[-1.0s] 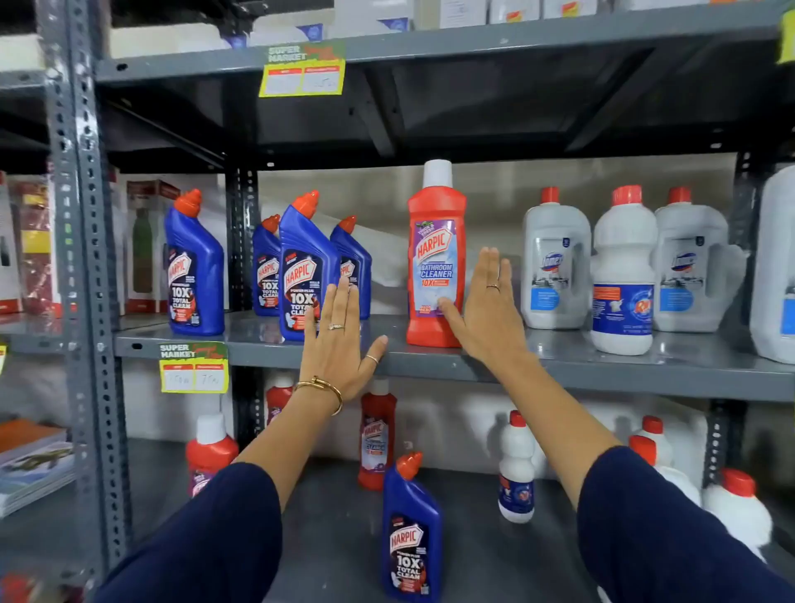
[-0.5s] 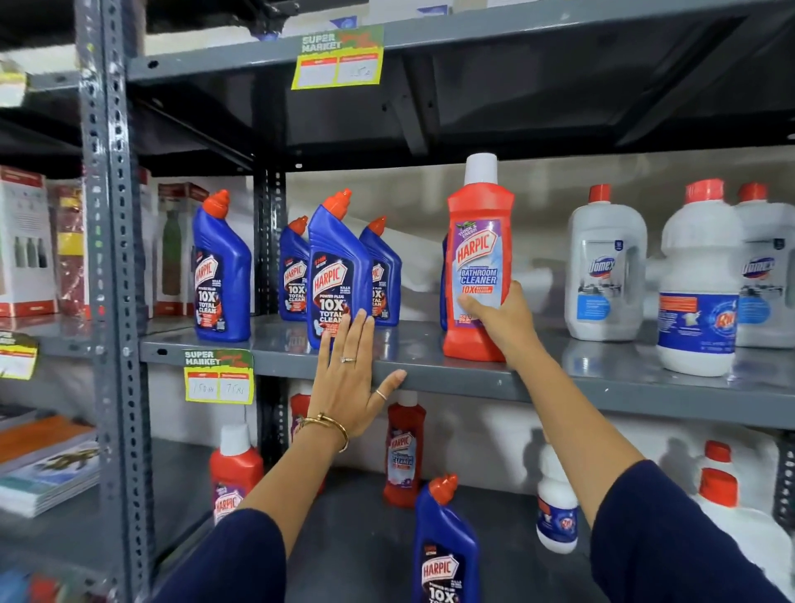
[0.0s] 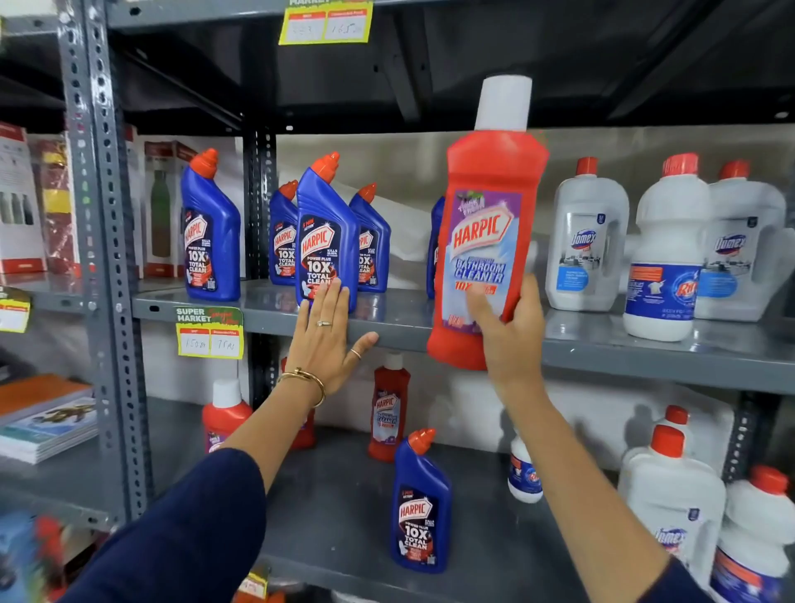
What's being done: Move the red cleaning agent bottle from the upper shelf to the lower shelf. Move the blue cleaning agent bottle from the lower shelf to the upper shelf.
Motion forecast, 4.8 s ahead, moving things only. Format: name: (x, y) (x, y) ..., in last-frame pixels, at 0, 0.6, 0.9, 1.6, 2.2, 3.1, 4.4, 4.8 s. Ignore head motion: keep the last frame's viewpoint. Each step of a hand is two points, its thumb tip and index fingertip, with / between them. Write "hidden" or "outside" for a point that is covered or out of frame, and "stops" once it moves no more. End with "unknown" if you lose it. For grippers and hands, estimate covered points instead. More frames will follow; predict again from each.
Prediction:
red Harpic bathroom cleaner bottle: (487, 236) (362, 456) (346, 480) (350, 472) (368, 469) stops
blue Harpic bottle with angled neck: (420, 507) (420, 507) (420, 507) (420, 507) (419, 506) (471, 380) (451, 246) (451, 246)
left hand: (378, 328)/(343, 287) (324, 331)/(296, 290) (327, 332)/(297, 291) (328, 333)/(301, 293) (405, 338)/(377, 296) (405, 346)/(378, 301) (430, 339)/(394, 302) (522, 341)/(488, 309)
right hand: (468, 283)/(489, 270) (348, 496)/(372, 474) (343, 519)/(360, 496) (347, 503)/(374, 479) (414, 507)/(437, 471) (463, 381)/(498, 342) (471, 239)/(498, 222) (613, 254)/(631, 243)

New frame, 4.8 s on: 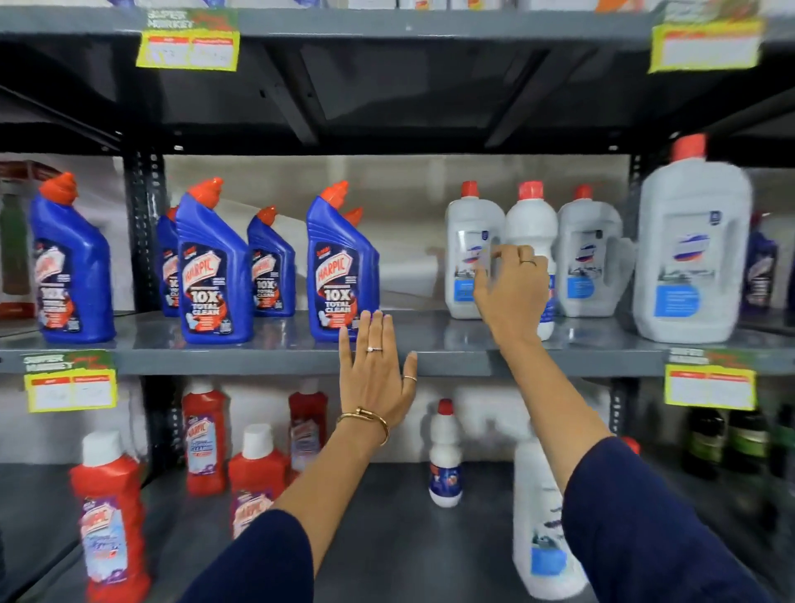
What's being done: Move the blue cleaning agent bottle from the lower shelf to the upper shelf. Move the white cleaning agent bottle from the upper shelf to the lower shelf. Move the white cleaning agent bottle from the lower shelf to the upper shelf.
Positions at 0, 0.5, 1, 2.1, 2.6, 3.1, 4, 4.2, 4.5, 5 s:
round white bleach bottle with blue label: (532, 249) (533, 259) (572, 302) (476, 509) stops
large white Domex bottle with handle: (543, 516) (543, 516) (543, 516) (543, 516) (543, 516) (563, 506) (605, 243) (563, 234) (528, 242) (515, 243)
left hand: (412, 355)/(383, 327) (447, 354)/(413, 328) (447, 354)/(415, 318) (444, 353)/(421, 320) (449, 360)/(431, 333) (470, 365)/(449, 332) (472, 354)/(433, 330) stops
right hand: (484, 269)/(498, 258) (506, 285)/(559, 259) (525, 340)/(602, 300) (455, 541)/(488, 510) (514, 528)/(555, 519) (514, 518)/(574, 497) (537, 258)/(645, 220) (510, 243)/(602, 210) (483, 253)/(559, 223) (473, 265)/(541, 230)

